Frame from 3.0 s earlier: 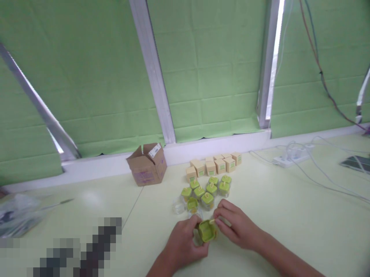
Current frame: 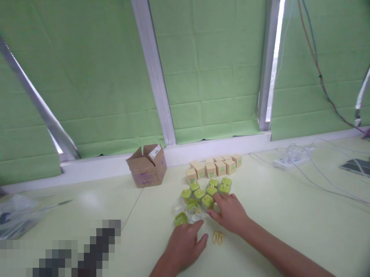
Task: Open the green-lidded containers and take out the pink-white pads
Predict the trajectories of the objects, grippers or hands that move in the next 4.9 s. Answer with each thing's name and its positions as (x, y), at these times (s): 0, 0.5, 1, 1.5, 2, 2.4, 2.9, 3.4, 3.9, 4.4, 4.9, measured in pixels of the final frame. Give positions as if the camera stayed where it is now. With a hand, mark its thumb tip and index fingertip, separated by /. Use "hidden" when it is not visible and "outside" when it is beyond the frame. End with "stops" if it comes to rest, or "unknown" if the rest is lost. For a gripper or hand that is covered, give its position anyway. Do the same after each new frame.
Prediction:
green square lid: (208, 201) (206, 200) (208, 212) (208, 223) (207, 226) (209, 226) (214, 214) (216, 213) (215, 212) (210, 222) (204, 223)
clear plastic container: (208, 207) (207, 206) (208, 219) (204, 230) (203, 231) (203, 232) (205, 231) (202, 226) (202, 219) (205, 212) (205, 212)
pink-white pad: hidden hidden hidden hidden hidden hidden hidden hidden (212, 218) (206, 229) (199, 225)
left hand: (204, 237)/(205, 229) (201, 231)/(200, 223) (203, 234)/(200, 210) (204, 237)/(204, 212) (206, 240)/(204, 216) (208, 240)/(208, 221) (203, 242)/(205, 221) (202, 233)/(199, 217) (201, 228)/(198, 209) (216, 235)/(207, 219) (200, 236)/(200, 213)
right hand: (210, 209)/(215, 203) (206, 206)/(210, 198) (210, 218)/(215, 214) (212, 218)/(208, 217) (210, 223)/(208, 233) (212, 220)/(211, 228) (218, 207)/(217, 214) (219, 205)/(217, 213) (217, 204)/(217, 214) (211, 213)/(213, 221) (209, 221)/(207, 221)

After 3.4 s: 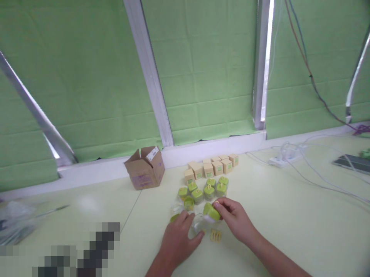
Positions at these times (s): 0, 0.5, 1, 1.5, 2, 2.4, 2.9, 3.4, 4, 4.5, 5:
green square lid: (212, 212) (211, 211) (206, 221) (201, 222) (201, 228) (202, 225) (199, 230) (198, 231) (200, 230) (200, 231) (202, 228)
clear plastic container: (199, 225) (198, 218) (200, 212) stops
pink-white pad: hidden (208, 217) (203, 228) (196, 225) (201, 229) (202, 225) (205, 232) (205, 234) (206, 231) (208, 229) (216, 214)
left hand: (199, 232)/(196, 217) (199, 227)/(195, 209) (212, 233)/(204, 218) (198, 235)/(198, 212) (204, 242)/(204, 224) (197, 230)/(204, 218) (200, 238)/(207, 228) (201, 237)/(205, 236) (201, 239)/(206, 221) (200, 242)/(205, 224) (199, 240)/(201, 221)
right hand: (215, 204)/(214, 212) (213, 203)/(214, 213) (208, 212)/(210, 219) (206, 220)/(204, 220) (203, 245)/(196, 218) (204, 237)/(197, 220) (206, 249)/(196, 226) (204, 245)/(199, 233) (205, 240)/(199, 227) (208, 239)/(203, 228) (215, 219)/(209, 211)

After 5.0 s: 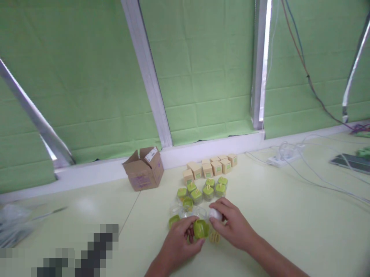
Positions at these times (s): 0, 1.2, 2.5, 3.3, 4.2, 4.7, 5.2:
pink-white pad: (215, 215) (223, 220) hidden hidden hidden hidden hidden
left hand: (198, 241)/(200, 222) (200, 242)/(201, 221) (204, 248)/(208, 225) (202, 244)/(207, 224) (198, 240)/(206, 221) unknown
right hand: (214, 220)/(208, 211) (217, 222)/(215, 221) (209, 235)/(210, 240) (205, 234)/(206, 236) (204, 232)/(208, 231) (208, 234)/(206, 231) (213, 225)/(210, 226)

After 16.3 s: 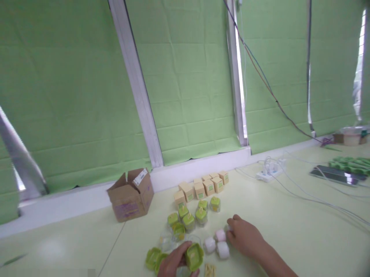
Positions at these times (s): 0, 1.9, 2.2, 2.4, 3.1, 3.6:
green square lid: hidden (198, 262) (197, 266) (197, 267) (195, 269) (188, 270)
right hand: (233, 231)/(232, 232) (197, 257)/(204, 260) (201, 259)/(203, 262) (204, 263)/(204, 265) (213, 258)/(210, 261) (213, 262)/(213, 264)

